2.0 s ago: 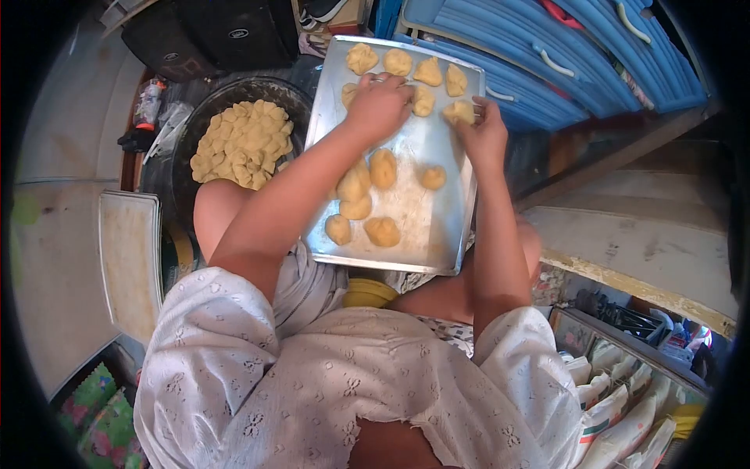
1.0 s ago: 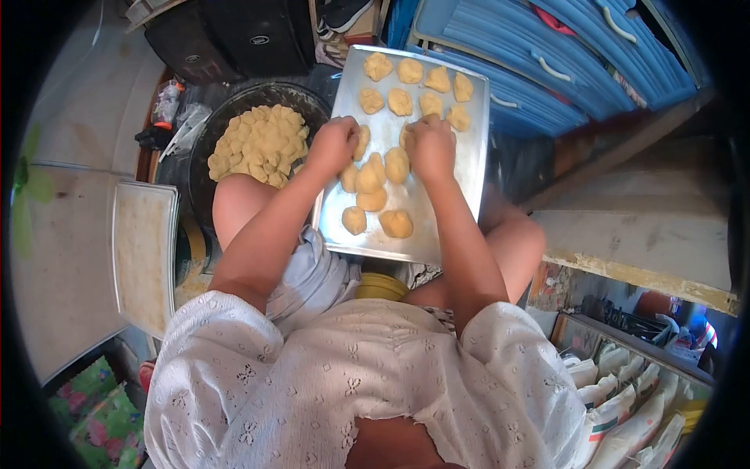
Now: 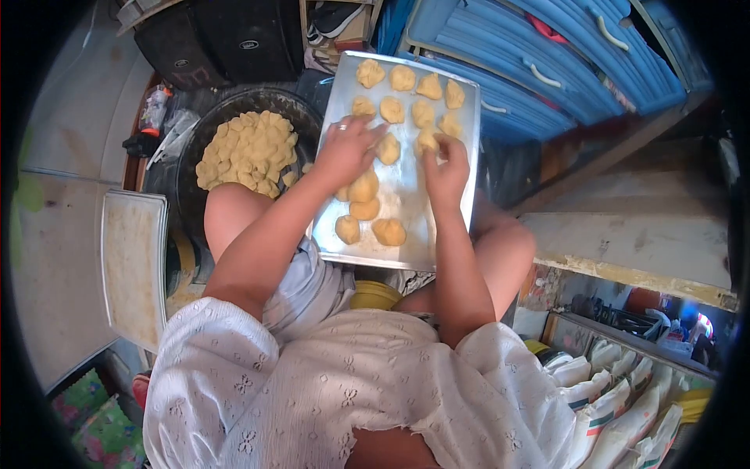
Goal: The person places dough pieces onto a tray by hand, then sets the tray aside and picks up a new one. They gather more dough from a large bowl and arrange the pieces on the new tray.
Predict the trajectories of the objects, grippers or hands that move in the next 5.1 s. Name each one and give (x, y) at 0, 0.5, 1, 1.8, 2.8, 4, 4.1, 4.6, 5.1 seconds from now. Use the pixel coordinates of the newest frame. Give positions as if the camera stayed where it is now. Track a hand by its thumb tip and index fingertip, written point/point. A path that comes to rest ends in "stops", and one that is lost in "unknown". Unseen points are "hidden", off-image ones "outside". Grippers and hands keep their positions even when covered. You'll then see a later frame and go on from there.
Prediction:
dough piece: (428, 141) (418, 152) stops
dough piece: (363, 185) (361, 195) (448, 159) stops
dough piece: hidden hidden (366, 184) (366, 184) (388, 194) (380, 187) stops
dough piece: (364, 209) (364, 209) (364, 209) (363, 207) (409, 186) (406, 195) stops
left hand: (372, 152)/(384, 127) (380, 166)/(385, 151) (379, 161)/(386, 146) (352, 164)/(351, 148) (382, 199)/(389, 187) (364, 160)/(371, 139) (357, 158)/(366, 139) (357, 152)/(361, 131) (307, 158)/(300, 142)
right hand: (427, 151)/(436, 141) (359, 205)/(371, 186) (442, 169)/(451, 152) (370, 195)/(376, 175) (409, 199)/(417, 186) (443, 164)/(457, 141) (437, 168)/(445, 144) (426, 172)/(431, 145) (342, 237)/(348, 222)

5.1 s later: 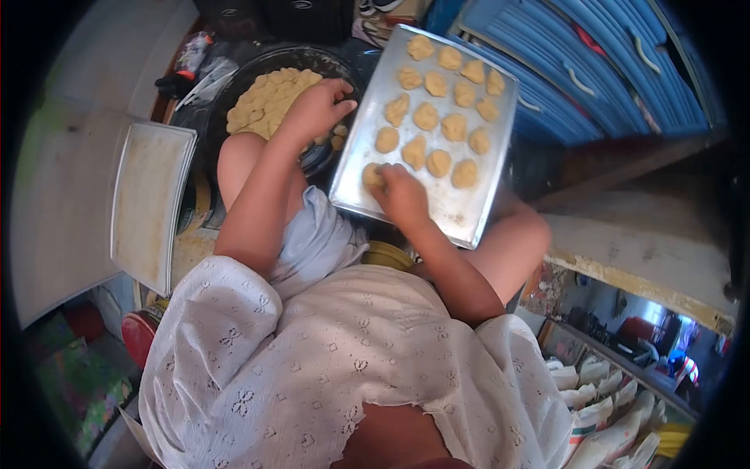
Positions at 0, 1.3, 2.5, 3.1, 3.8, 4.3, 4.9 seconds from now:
small handful of dough pieces: hidden (291, 145) (374, 160) (397, 177) (409, 187) (429, 201) (428, 198)
dough piece: hidden (310, 130) (412, 188) (420, 189) (433, 203) (457, 208) (452, 206)
left hand: (353, 107)/(348, 93) (280, 145)/(286, 130) (377, 153)/(378, 141) (403, 163)/(399, 157) (412, 190)/(422, 176) (420, 215)/(430, 202) (420, 210)/(430, 204)
right hand: (372, 190)/(379, 176) (308, 147)/(313, 135) (416, 188)/(427, 176) (411, 197)/(425, 171) (428, 206)/(436, 190) (452, 219)/(462, 200) (452, 199)/(460, 180)

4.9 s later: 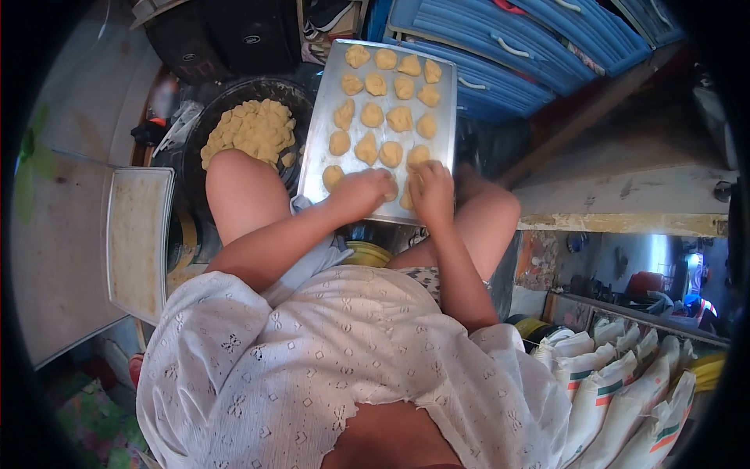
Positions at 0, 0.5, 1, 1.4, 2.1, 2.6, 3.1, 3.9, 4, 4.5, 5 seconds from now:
empty metal baking tray: (139, 242) (139, 242) (139, 242) (139, 242) (139, 242) (139, 242) (142, 239) (149, 236) (151, 235) (139, 249) (235, 148)
dough piece: (366, 149) (365, 149) (360, 186) (360, 186) (360, 186) (360, 186) (360, 186) (360, 186) (360, 186) (360, 186) hidden
dough piece: (390, 154) (393, 150) (379, 186) (379, 186) (379, 186) (379, 186) (379, 186) (379, 186) (379, 186) (379, 186) hidden
small handful of dough pieces: (388, 188) (375, 187) (376, 185) (371, 187) hidden hidden hidden hidden hidden hidden hidden
left hand: (380, 199)/(388, 191) (351, 155)/(354, 145) (363, 191)/(360, 190) (358, 188)/(362, 180) (209, 117)/(205, 107) (171, 260)/(154, 247) (166, 261)/(160, 247) (169, 309)/(164, 316) (169, 311)/(165, 315) (159, 316)/(153, 298) (140, 237)/(159, 213)
right hand: (409, 182)/(413, 163) (397, 166)/(398, 149) (386, 199)/(379, 188) (378, 199)/(379, 187) (210, 122)/(211, 114) (176, 223)/(182, 209) (185, 236)/(194, 236) (171, 254)/(179, 244) (168, 256)/(178, 248) (151, 235)/(149, 234) (309, 121)/(299, 114)

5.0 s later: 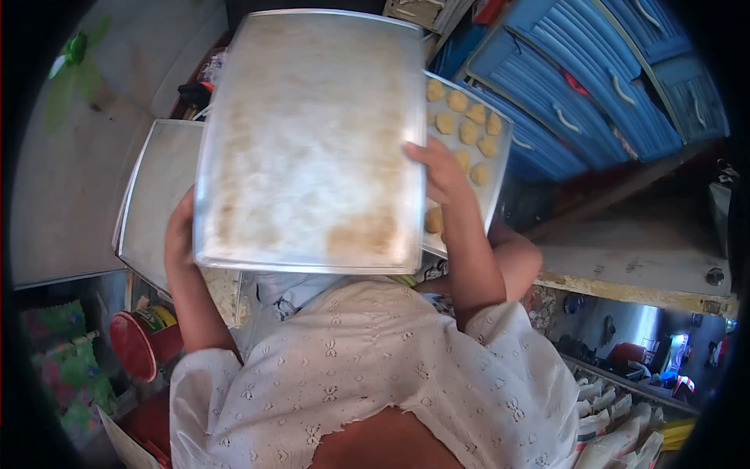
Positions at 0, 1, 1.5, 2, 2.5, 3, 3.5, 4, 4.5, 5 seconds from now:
empty metal baking tray: (314, 143) (435, 164) (432, 162) (448, 137) stops
light grey cloth: (293, 288) (293, 288) (332, 255) (307, 267) (377, 321) (381, 266) (353, 260) stops
left hand: (186, 199)/(210, 180) (367, 186)/(356, 177) (322, 271)/(317, 259) (244, 278)/(237, 269) (270, 291)/(264, 279) (300, 258)/(299, 237) (247, 223)/(245, 207) (256, 164)/(250, 176) (269, 148)/(267, 153) (285, 147)/(287, 156)
right hand: (407, 146)/(391, 134) (491, 194)/(509, 185) (426, 142)/(453, 126) (387, 268)/(381, 250) (539, 369)/(545, 353) (506, 286)/(515, 268) (349, 122)/(347, 108) (336, 138)/(342, 144) (326, 136)/(329, 143) (309, 149)/(313, 153)

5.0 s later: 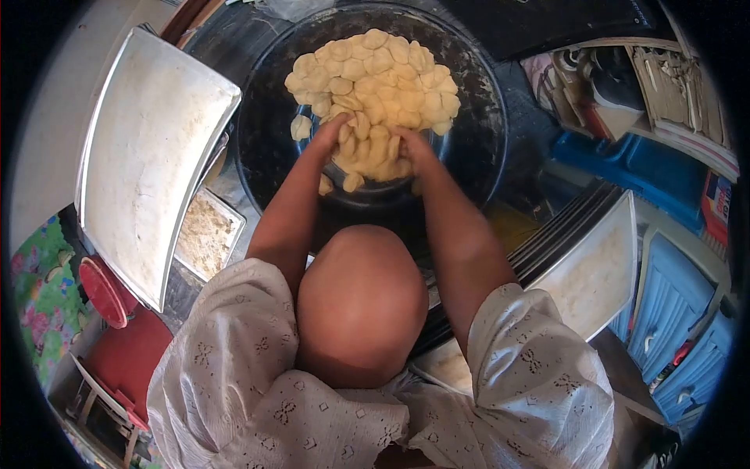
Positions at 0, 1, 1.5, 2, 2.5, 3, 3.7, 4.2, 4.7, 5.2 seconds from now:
large clump of dough pieces: (369, 150) (359, 172) (353, 177) (356, 181) (369, 170) (601, 419) (541, 390) (539, 400) stops
dough piece: hidden hidden hidden hidden hidden hidden (559, 329) (618, 253) (611, 247) hidden
dough piece: hidden hidden hidden hidden hidden hidden hidden (634, 291) (615, 278) (615, 280)
left hand: (354, 116)/(352, 119) (354, 122)/(331, 105) (353, 174)/(334, 142) (359, 188)/(349, 159) (358, 156)/(364, 145) (634, 397)/(645, 337) (550, 343)/(558, 315) (617, 254)/(629, 229) (611, 248)/(613, 238) (608, 279)/(618, 271)
right hand: (388, 129)/(389, 128) (402, 164)/(432, 154) (370, 219)/(387, 180) (370, 212)/(380, 165) (386, 175)/(382, 133) (609, 355)/(649, 292) (558, 373)/(587, 346) (627, 288)/(636, 280) (607, 284)/(619, 268) (614, 289)/(621, 281)

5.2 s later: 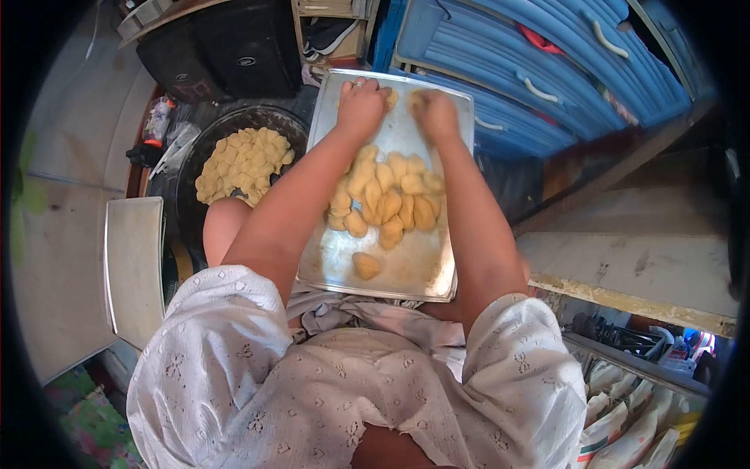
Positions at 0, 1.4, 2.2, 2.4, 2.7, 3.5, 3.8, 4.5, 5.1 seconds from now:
dough piece: hidden (355, 162) (345, 138) (343, 132) stops
dough piece: hidden (389, 150) (383, 137) (387, 137) (385, 136) (378, 134) stops
dough piece: hidden hidden hidden (431, 181) (446, 148) (440, 143) stops
dough piece: hidden hidden hidden hidden hidden (346, 202) (337, 177) hidden hidden
dough piece: hidden hidden hidden hidden hidden (373, 211) (373, 172) (369, 176) hidden
left hand: (387, 105)/(388, 94) (351, 155)/(346, 150) (377, 143)/(388, 128) (383, 142)/(390, 133) (415, 145)/(416, 133) (347, 208)/(347, 188) (344, 184)/(338, 177) (358, 172)/(352, 154) (385, 183)/(393, 170)
right hand: (415, 104)/(417, 94) (390, 145)/(394, 134) (406, 141)/(417, 129) (427, 171)/(434, 159) (448, 143)/(458, 139) (375, 221)/(372, 210) (373, 181)/(377, 171) (408, 172)/(415, 157) (423, 205)/(427, 189)

